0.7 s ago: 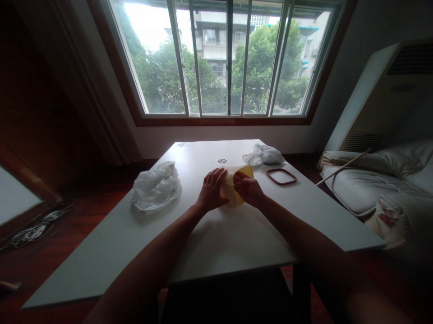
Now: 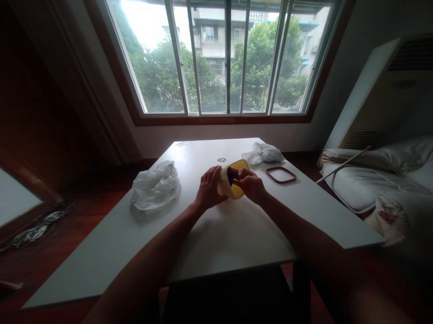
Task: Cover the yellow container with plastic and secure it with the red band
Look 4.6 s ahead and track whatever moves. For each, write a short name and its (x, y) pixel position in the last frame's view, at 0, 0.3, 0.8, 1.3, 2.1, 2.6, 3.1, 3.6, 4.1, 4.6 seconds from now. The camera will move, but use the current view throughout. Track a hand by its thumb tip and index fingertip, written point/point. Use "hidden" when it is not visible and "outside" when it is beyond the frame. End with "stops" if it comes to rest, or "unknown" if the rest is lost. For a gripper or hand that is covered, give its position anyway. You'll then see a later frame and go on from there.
yellow plastic container: (231, 181) (230, 181) (230, 181) (231, 183) (232, 184) (234, 186) stops
left hand: (226, 193)/(221, 167) (227, 193)/(221, 167) (227, 193)/(222, 168) (226, 193)/(223, 168) (227, 194)/(225, 169) (228, 195)/(230, 172) (233, 199)/(233, 176) stops
right hand: (242, 182)/(243, 177) (243, 178)/(244, 172) (239, 180)/(239, 174) (235, 185)/(236, 180) (233, 188)/(234, 184) (231, 191)/(228, 186) (232, 205)/(226, 189) (231, 206)/(225, 193) stops

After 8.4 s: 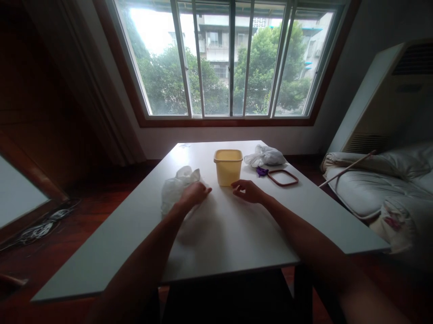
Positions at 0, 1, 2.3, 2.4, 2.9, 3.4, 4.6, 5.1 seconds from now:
empty white plastic bag: (180, 189) (226, 180) (245, 179) (238, 178) (238, 180) (231, 199) (232, 181) (245, 180)
left hand: (211, 189)/(204, 196) (196, 171)/(192, 181) (223, 183)/(223, 190) (213, 174)/(216, 181) (204, 168)/(213, 172) (188, 168)/(199, 165) (207, 177)/(198, 164) (202, 179)/(198, 170)
right hand: (234, 192)/(232, 188) (267, 166)/(265, 161) (279, 154)/(269, 159) (278, 155)/(272, 161) (265, 164)/(271, 156) (239, 201)/(237, 195) (257, 176)/(252, 167) (283, 163)/(280, 165)

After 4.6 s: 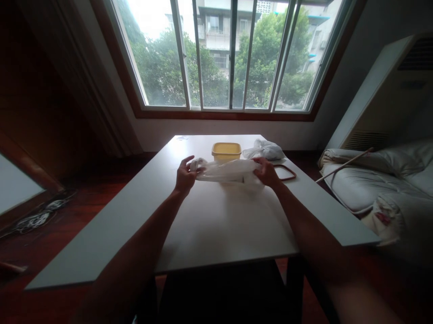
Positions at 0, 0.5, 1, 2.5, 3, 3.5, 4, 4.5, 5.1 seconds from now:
yellow plastic container: (226, 155) (226, 155) (226, 155) (215, 172) (225, 182) (236, 185) (221, 167) (218, 167) (222, 170)
empty white plastic bag: (230, 176) (243, 174) (252, 169) (236, 178) (243, 173) (253, 182) (237, 165) stops
left hand: (204, 171)/(195, 158) (199, 173)/(195, 164) (199, 172)/(196, 166) (216, 191)/(201, 156) (226, 192)/(223, 165) (232, 195)/(235, 173) (222, 184)/(206, 157) (221, 183)/(201, 156) (223, 187)/(208, 157)
right hand: (255, 171)/(251, 161) (282, 159)/(278, 161) (294, 151)/(292, 155) (236, 181)/(234, 178) (237, 179)/(232, 171) (228, 184)/(228, 173) (250, 164)/(246, 162) (265, 164)/(263, 162) (247, 169)/(244, 161)

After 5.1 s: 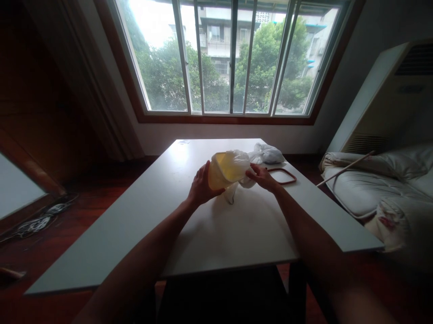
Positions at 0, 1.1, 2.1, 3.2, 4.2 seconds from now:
right hand: (247, 172)/(244, 164) (249, 177)/(247, 175) (246, 176)/(246, 172) (236, 189)/(238, 165) (234, 189)/(235, 168)

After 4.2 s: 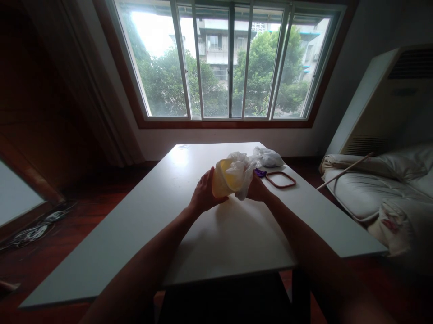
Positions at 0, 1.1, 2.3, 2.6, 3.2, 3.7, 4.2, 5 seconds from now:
yellow plastic container: (224, 181) (222, 179) (227, 192) (230, 194) (226, 187) (229, 187) (229, 182) (230, 180)
empty white plastic bag: (237, 174) (234, 173) (234, 181) (236, 183) (228, 173) (224, 175) stops
left hand: (227, 198)/(213, 167) (225, 196)/(209, 166) (232, 200)/(228, 177) (234, 203)/(235, 181) (227, 194)/(212, 172) (210, 183)/(201, 171) (210, 203)/(204, 200) (231, 200)/(211, 167)
right hand: (234, 194)/(235, 173) (235, 192)/(235, 175) (235, 194)/(231, 186) (237, 193)/(231, 184) (241, 180)/(243, 163) (235, 187)/(239, 164) (241, 195)/(239, 175) (246, 177)/(245, 173)

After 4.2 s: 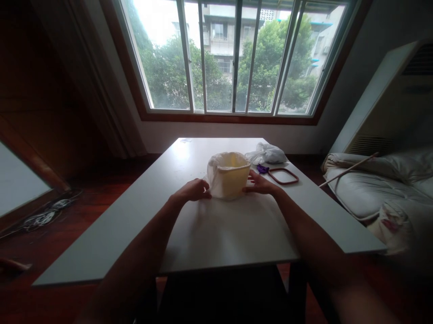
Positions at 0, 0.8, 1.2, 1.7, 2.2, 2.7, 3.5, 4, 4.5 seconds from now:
yellow plastic container: (231, 177) (233, 175) (233, 177) (242, 191) (240, 185) (236, 181) (228, 175) (222, 178) (222, 178)
empty white plastic bag: (225, 173) (228, 171) (228, 173) (241, 186) (238, 182) (232, 177) (227, 169) (220, 172) (220, 172)
left hand: (212, 197)/(206, 194) (233, 195)/(214, 161) (226, 197)/(216, 164) (234, 203)/(235, 172) (229, 198)/(230, 168) (226, 195)/(223, 166) (226, 191)/(214, 168) (208, 191)/(202, 168) (211, 194)/(210, 180)
right hand: (243, 191)/(241, 171) (249, 172)/(248, 169) (249, 173)/(247, 170) unknown

